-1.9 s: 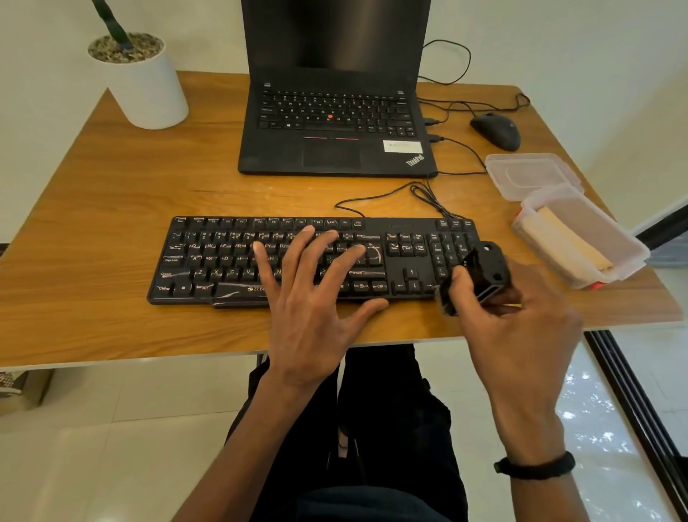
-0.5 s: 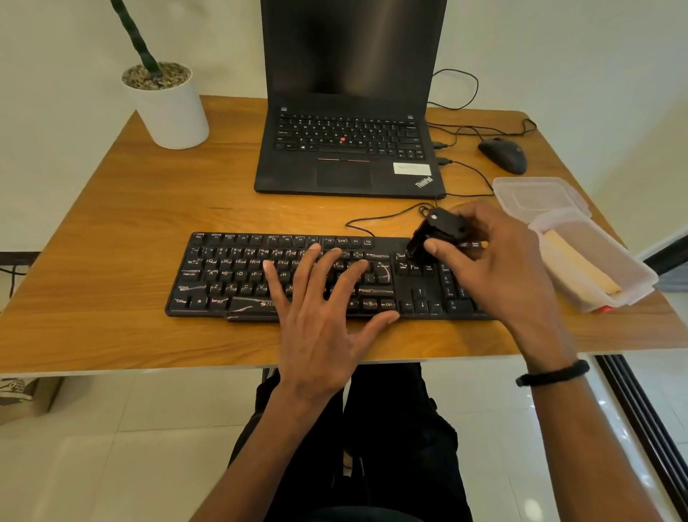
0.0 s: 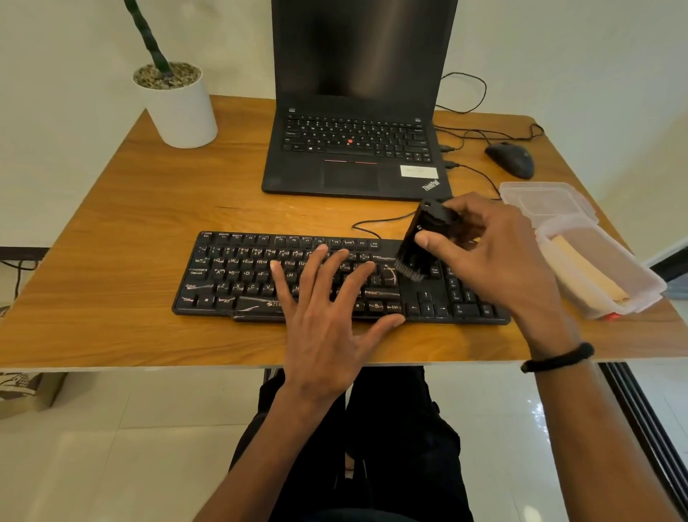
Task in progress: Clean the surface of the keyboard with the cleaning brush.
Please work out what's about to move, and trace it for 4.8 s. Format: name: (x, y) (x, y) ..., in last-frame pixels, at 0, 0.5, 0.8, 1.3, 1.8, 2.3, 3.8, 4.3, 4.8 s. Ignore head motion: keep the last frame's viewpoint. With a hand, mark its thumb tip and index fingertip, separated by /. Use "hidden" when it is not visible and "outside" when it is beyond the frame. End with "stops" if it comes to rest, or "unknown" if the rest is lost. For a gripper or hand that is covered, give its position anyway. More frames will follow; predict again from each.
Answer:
black cleaning brush: (426, 238) (422, 240) (421, 243) (423, 244) (424, 230) (443, 229) (463, 258) (461, 256) (390, 268)
black wired keyboard: (340, 277) (340, 277) (340, 277) (340, 277) (340, 277) (340, 277) (382, 272) stops
left hand: (401, 315)/(366, 264) (401, 313)/(365, 263) (400, 312)/(365, 263) (400, 313)/(365, 263) (400, 312)/(365, 262) (401, 313)/(365, 262) (304, 321)/(229, 236) stops
right hand: (421, 232)/(437, 209) (412, 222)/(432, 203) (412, 219)/(430, 206) (413, 218)/(433, 211) (411, 213)/(431, 200) (433, 214)/(451, 203) (457, 249)/(481, 244) (458, 242)/(481, 242) (383, 262)/(403, 251)

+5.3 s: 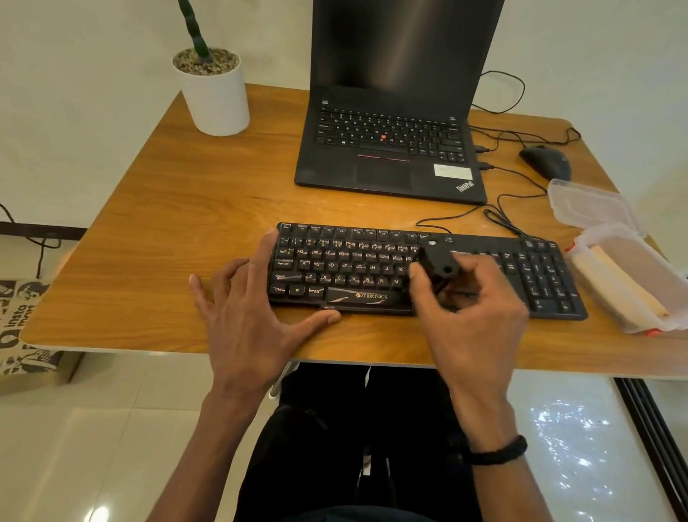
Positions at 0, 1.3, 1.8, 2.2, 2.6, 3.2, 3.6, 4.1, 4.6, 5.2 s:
black cleaning brush: (435, 268) (384, 265) (327, 254) (342, 242) (291, 251) (290, 249) (318, 247) (383, 262) (356, 257) (334, 273)
left hand: (340, 312)/(265, 227) (338, 313)/(264, 228) (334, 309)/(263, 228) (339, 315)/(244, 224) (332, 308)/(234, 224) (336, 312)/(230, 222) (337, 313)/(237, 222) (338, 314)/(238, 222) (338, 315)/(243, 224) (336, 312)/(249, 224)
right hand: (420, 263)/(444, 258) (364, 264)/(394, 259) (307, 257)/(337, 251) (324, 237)/(352, 238) (279, 242)/(301, 243) (287, 236)/(297, 227) (311, 236)/(325, 233) (379, 253)/(396, 247) (338, 259)/(357, 239) (319, 278)/(342, 261)

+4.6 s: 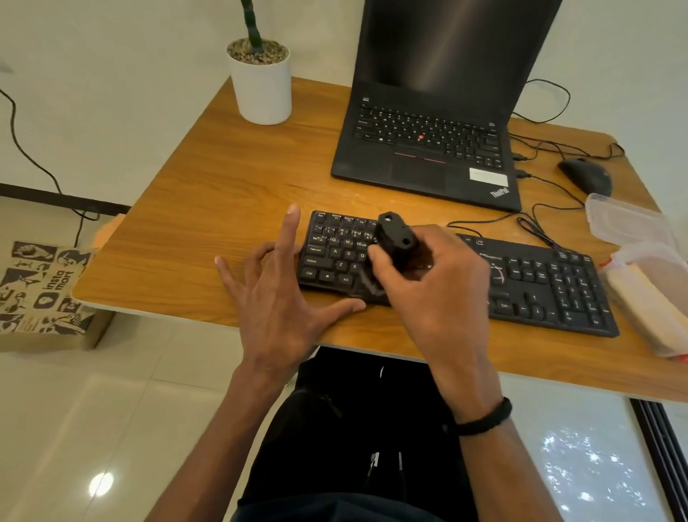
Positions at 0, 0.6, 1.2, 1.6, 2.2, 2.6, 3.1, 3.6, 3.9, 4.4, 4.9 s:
black cleaning brush: (390, 248) (369, 260) (548, 262) (440, 242) (535, 229) (521, 228) (492, 226) (463, 230) (463, 218) (435, 225) (431, 219)
left hand: (366, 304)/(284, 206) (364, 300)/(289, 207) (385, 303)/(313, 197) (385, 305)/(318, 201) (386, 306)/(312, 197) stops
right hand: (374, 248)/(392, 231) (354, 264)/(376, 251) (536, 253)/(555, 251) (425, 243)/(446, 233) (532, 221)/(548, 214) (518, 219)/(532, 213) (491, 218)/(504, 210) (466, 220)/(478, 212) (458, 215)/(472, 204) (435, 213)/(448, 210) (429, 209)/(443, 204)

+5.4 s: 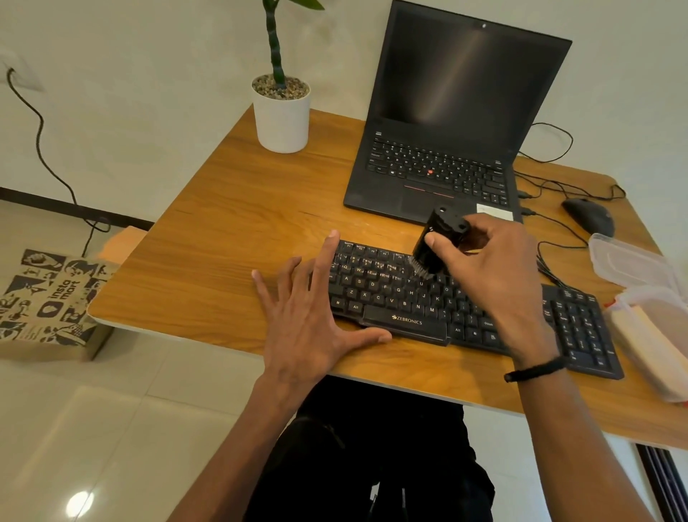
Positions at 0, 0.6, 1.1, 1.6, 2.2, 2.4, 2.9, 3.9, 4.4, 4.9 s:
black cleaning brush: (439, 239) (417, 243) (400, 239) (377, 245) (362, 233) (350, 244) (343, 227) (495, 229) (448, 226) (447, 231)
left hand: (395, 336)/(327, 229) (396, 337)/(329, 229) (395, 336)/(326, 228) (395, 335)/(325, 228) (392, 334)/(320, 227) (391, 333)/(317, 226) (391, 333)/(313, 226) (394, 338)/(323, 226) stops
right hand: (429, 236)/(445, 223) (411, 237)/(425, 230) (392, 234)/(405, 227) (372, 238)/(386, 231) (357, 231)/(371, 215) (348, 236)/(363, 222) (336, 225)/(350, 209) (489, 217)/(512, 209) (430, 223)/(454, 216) (434, 217)/(458, 205)

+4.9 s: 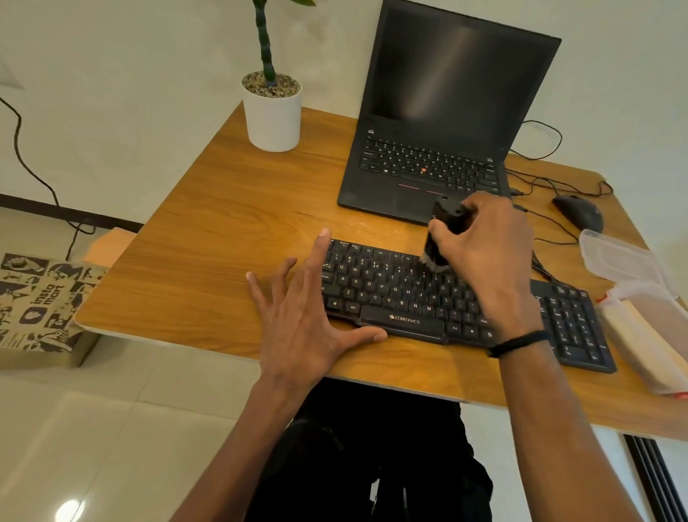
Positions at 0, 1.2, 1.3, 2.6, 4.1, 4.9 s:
black cleaning brush: (444, 230) (344, 213) (343, 216) (343, 214) (417, 263) (339, 210)
left hand: (393, 335)/(318, 227) (391, 334)/(314, 227) (390, 334)/(313, 227) (384, 330)/(300, 223) stops
right hand: (431, 217)/(454, 204) (334, 199)/(351, 200) (334, 198)/(352, 203) (331, 217)/(344, 201) (418, 260)/(428, 244) (336, 201)/(352, 210)

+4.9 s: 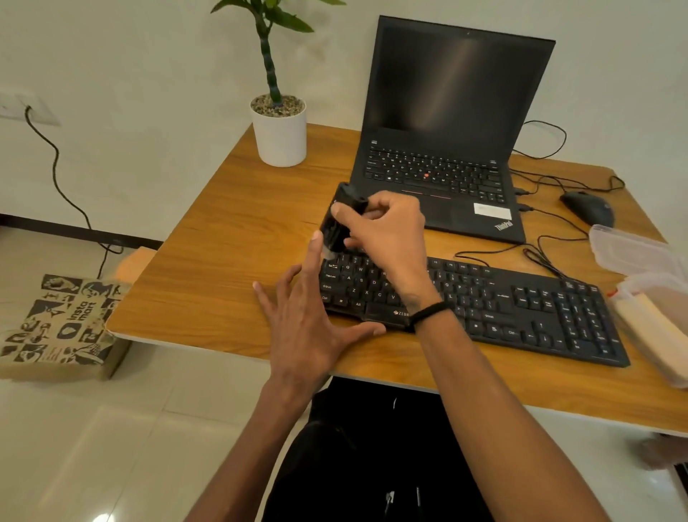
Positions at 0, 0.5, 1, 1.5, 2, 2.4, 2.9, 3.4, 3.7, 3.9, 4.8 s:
black cleaning brush: (342, 216) (473, 238) (611, 260) (635, 267) (635, 267) (627, 261) (585, 260) (547, 247) (503, 246) (442, 228) (359, 227)
left hand: (389, 329)/(309, 230) (390, 326)/(306, 230) (394, 329)/(320, 231) (395, 334)/(332, 236) (410, 336)/(357, 252) (496, 363)/(476, 313) (472, 347)/(461, 314) (475, 341)/(436, 279) (402, 329)/(333, 242) (404, 330)/(331, 239) (401, 329)/(315, 234)
right hand: (338, 208)/(354, 215) (469, 227)/(487, 224) (609, 244)/(632, 242) (629, 260)/(655, 257) (629, 258)/(654, 257) (619, 253)/(646, 247) (576, 254)/(601, 249) (539, 239)/(560, 233) (489, 248)/(512, 232) (427, 228)/(451, 217) (356, 219)/(367, 210)

